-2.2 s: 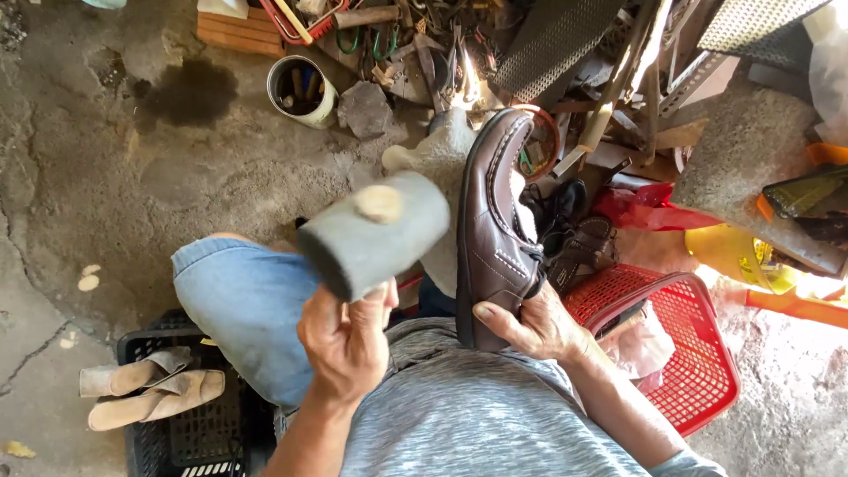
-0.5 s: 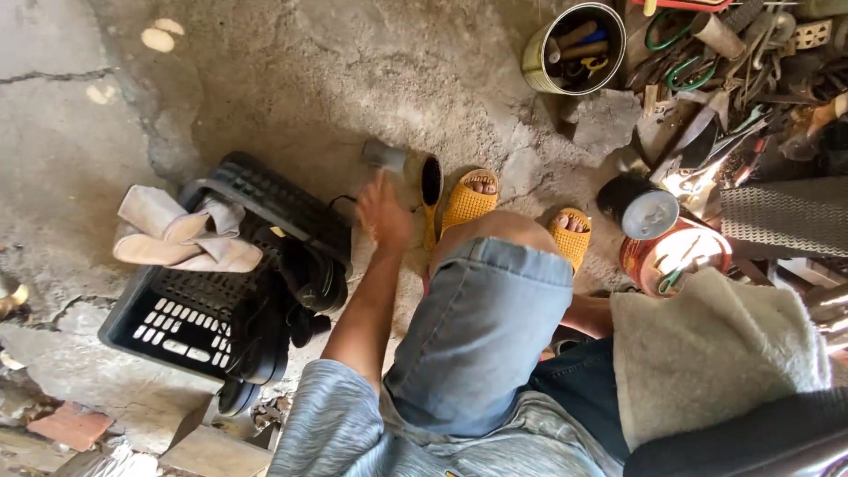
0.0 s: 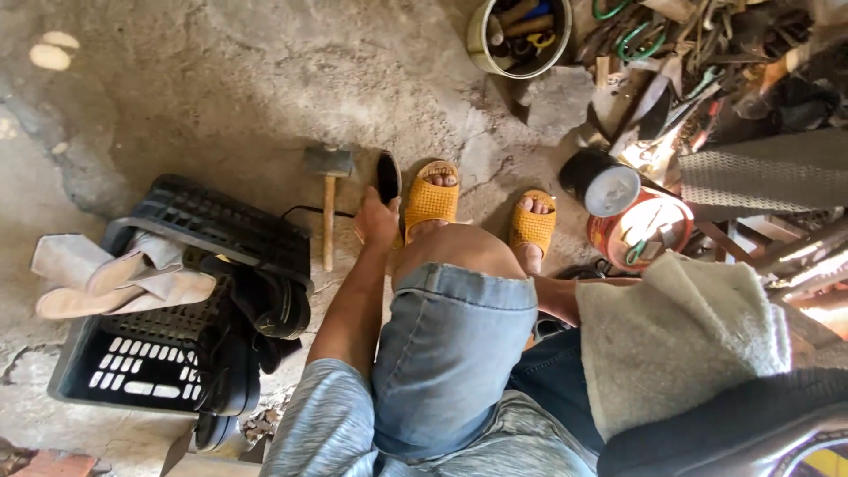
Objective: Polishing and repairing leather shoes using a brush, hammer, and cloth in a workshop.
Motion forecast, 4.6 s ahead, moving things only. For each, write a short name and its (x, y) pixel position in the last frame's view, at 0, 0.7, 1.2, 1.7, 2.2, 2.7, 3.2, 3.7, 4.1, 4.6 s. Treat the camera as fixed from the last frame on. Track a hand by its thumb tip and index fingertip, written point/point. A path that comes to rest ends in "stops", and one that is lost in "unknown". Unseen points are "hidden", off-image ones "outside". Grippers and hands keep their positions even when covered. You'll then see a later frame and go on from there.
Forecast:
yellow wooden shoe brush: (388, 188) (375, 173) outside outside outside outside outside outside outside outside
brown leather shoe with white stitching: hidden (690, 420) outside outside outside outside outside outside outside outside
left hand: (399, 198)/(378, 194) (379, 192)/(370, 193) outside outside outside outside outside outside outside/(716, 450) outside

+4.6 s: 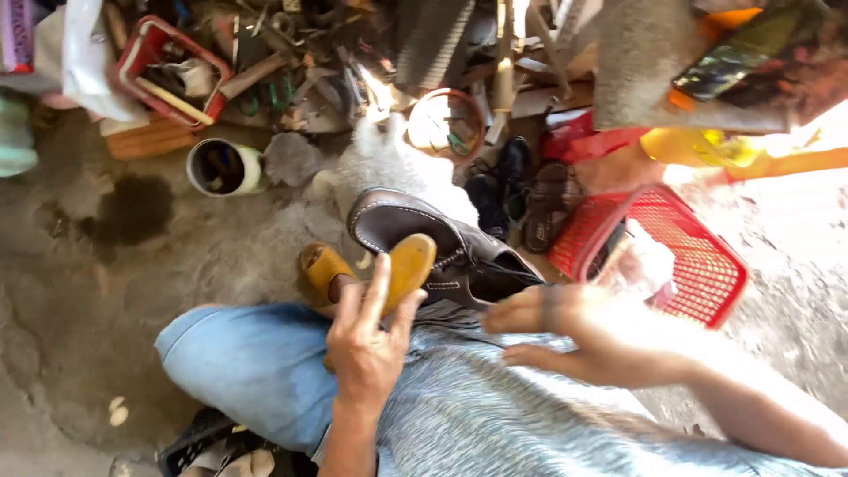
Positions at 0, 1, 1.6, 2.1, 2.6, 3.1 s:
yellow wooden shoe brush: (401, 274) (391, 283) (362, 276) (361, 261) (353, 254) (352, 222)
brown leather shoe with white stitching: (448, 252) (433, 252) (409, 251) (403, 246) (402, 241) (402, 240)
left hand: (423, 296)/(383, 258) (414, 294)/(376, 261) (380, 294)/(337, 260) (388, 292)/(346, 259) (366, 279)/(329, 246) (381, 251)/(343, 216)
right hand: (517, 356)/(495, 320) (495, 263)/(488, 239) (471, 223)/(441, 239) (476, 201)/(403, 219) (472, 189)/(408, 196) (473, 187)/(400, 200)

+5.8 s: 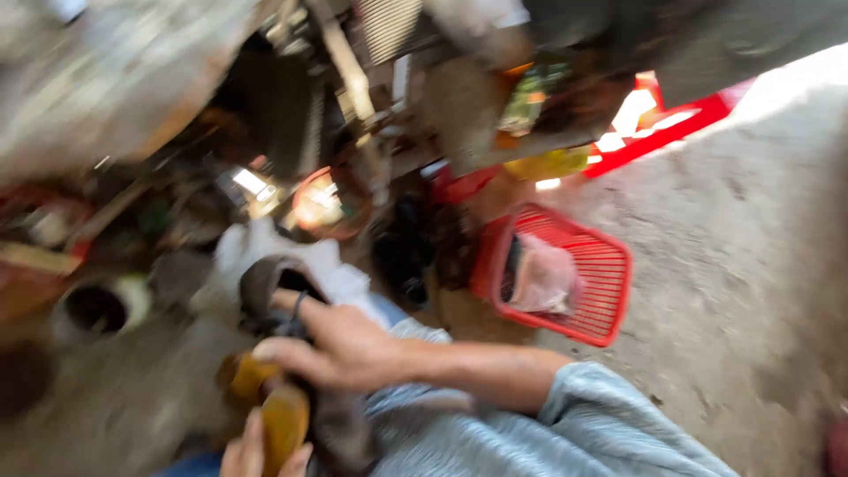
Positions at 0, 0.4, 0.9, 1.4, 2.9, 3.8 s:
yellow wooden shoe brush: (282, 427) (243, 376) (247, 385) (250, 388) (244, 403) (263, 363)
brown leather shoe with white stitching: (311, 358) (335, 373) (325, 383) (313, 404) (282, 317) (273, 301)
left hand: (298, 452)/(304, 443) (261, 401)/(222, 375) (266, 410)/(235, 380) (281, 406)/(232, 382) (266, 420)/(227, 392) (283, 386)/(251, 359)
right hand: (268, 354)/(270, 300) (314, 306)/(285, 348) (317, 307)/(266, 322) (274, 338)/(247, 352) (307, 401)/(300, 384) (331, 415)/(326, 392)

